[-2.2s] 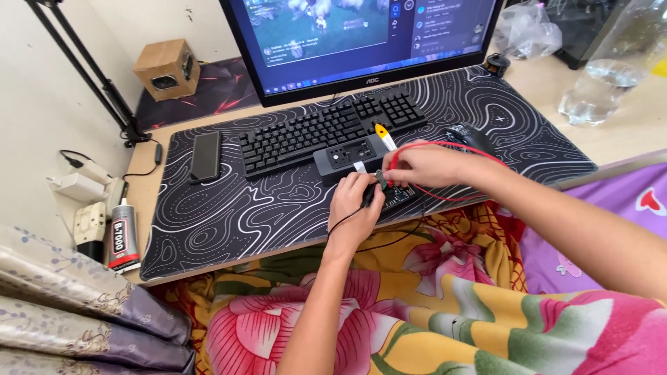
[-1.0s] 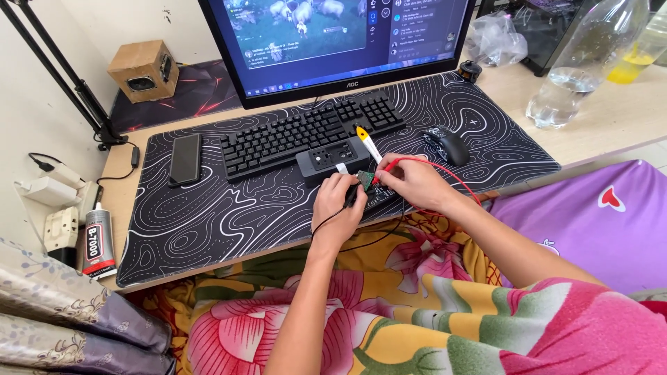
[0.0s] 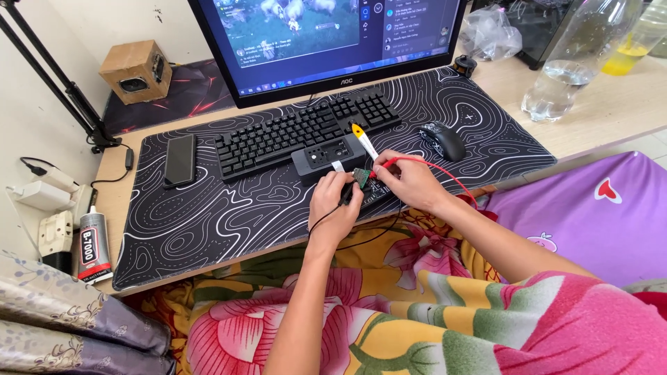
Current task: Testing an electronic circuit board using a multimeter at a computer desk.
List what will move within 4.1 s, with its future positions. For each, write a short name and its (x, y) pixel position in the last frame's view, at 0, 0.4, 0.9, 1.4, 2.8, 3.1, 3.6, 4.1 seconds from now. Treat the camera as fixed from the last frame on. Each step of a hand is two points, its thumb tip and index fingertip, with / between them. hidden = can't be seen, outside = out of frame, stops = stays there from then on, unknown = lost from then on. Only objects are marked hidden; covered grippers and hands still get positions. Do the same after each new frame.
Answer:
right hand: (376, 172)/(373, 173) (380, 171)/(376, 171) (373, 162)/(367, 162) (371, 170)/(363, 165) (374, 166)/(363, 146) (371, 170)/(368, 173) stops

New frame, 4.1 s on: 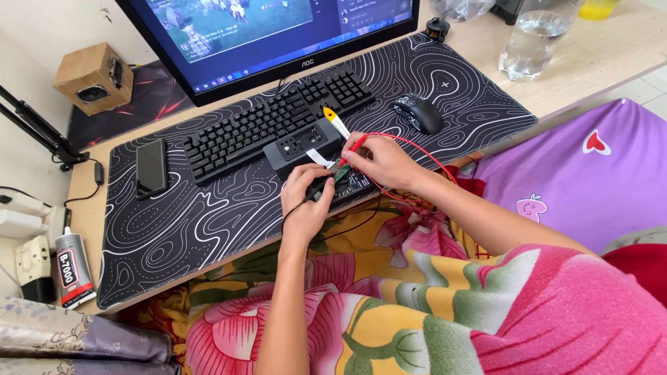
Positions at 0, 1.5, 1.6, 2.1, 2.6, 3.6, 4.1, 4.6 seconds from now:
red multimeter probe: (353, 148) (366, 134) (398, 106) (423, 92) (423, 93) (422, 93) (407, 114) (363, 156)
right hand: (345, 159)/(344, 161) (356, 140)/(349, 139) (388, 110)/(377, 104) (415, 124)/(409, 100) (413, 123)/(408, 100) (414, 128)/(408, 105) (395, 124)/(388, 106) (354, 166)/(349, 165)

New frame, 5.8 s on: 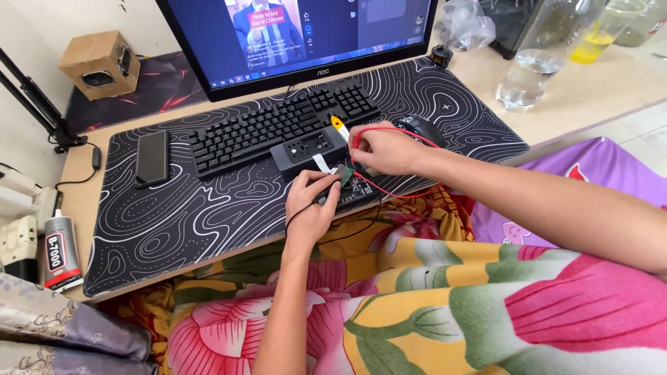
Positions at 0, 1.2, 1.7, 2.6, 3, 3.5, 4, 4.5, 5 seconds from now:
red multimeter probe: (355, 143) (357, 148) (350, 146) (348, 152) (347, 146) (346, 148) (351, 159) (354, 157) (359, 161)
right hand: (352, 160)/(355, 158) (350, 154)/(353, 167) (345, 155)/(348, 160) (344, 164)/(344, 165) (342, 161)/(344, 164) (341, 165)/(342, 164) (344, 168)/(342, 167) (345, 168)/(342, 165) (345, 160)/(336, 158)

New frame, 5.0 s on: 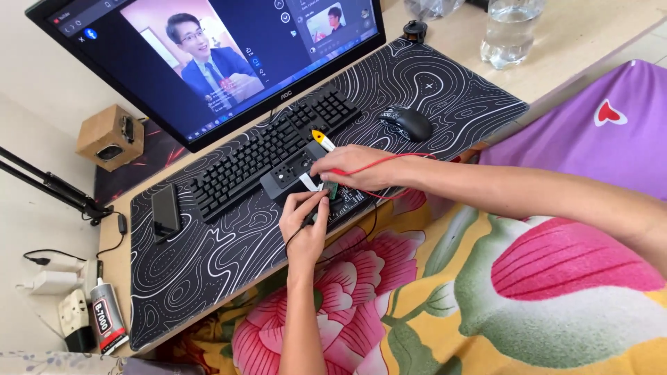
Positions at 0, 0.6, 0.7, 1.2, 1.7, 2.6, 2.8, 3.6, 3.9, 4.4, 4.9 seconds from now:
red multimeter probe: (337, 172) (338, 178) (336, 178) (336, 178) (342, 160) (354, 153) (357, 152) (336, 167) stops
right hand: (322, 175)/(314, 175) (331, 205)/(317, 184) (330, 204)/(320, 185) (330, 208)/(321, 187) (332, 171)/(327, 167) (346, 168)/(342, 152) (350, 169)/(345, 153) (333, 177)/(327, 182) stops

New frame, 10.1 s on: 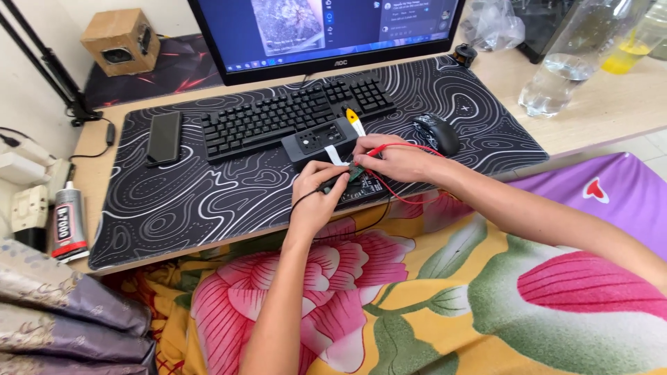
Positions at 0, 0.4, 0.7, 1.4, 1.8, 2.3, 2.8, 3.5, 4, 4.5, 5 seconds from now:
red multimeter probe: (372, 152) (374, 154) (364, 157) (366, 163) (372, 168) (356, 158) (366, 162) (361, 174) (366, 173) (374, 174) (371, 171)
black multimeter probe: (329, 183) (333, 183) (331, 182) (334, 185) (334, 188) (330, 190) (322, 187) (320, 192) (322, 196) stops
small green circuit board: (354, 172) (356, 170) (349, 170) (349, 171) (354, 172) (342, 173) (354, 173) (346, 182) stops
left hand: (346, 175)/(348, 166) (347, 174)/(350, 166) (344, 173)/(345, 163) (342, 175)/(341, 168) (344, 177)/(341, 169) (338, 181)/(337, 170) (333, 178)/(330, 169) (330, 182)/(329, 175) stops
right hand: (356, 160)/(359, 164) (359, 159)/(360, 160) (350, 164)/(356, 164) (350, 179)/(344, 166) (353, 183)/(352, 173) (343, 176)/(344, 171) (356, 189)/(350, 168) (351, 192)/(345, 181) (354, 192)/(353, 180) (358, 189)/(359, 178) (356, 191)/(358, 179)

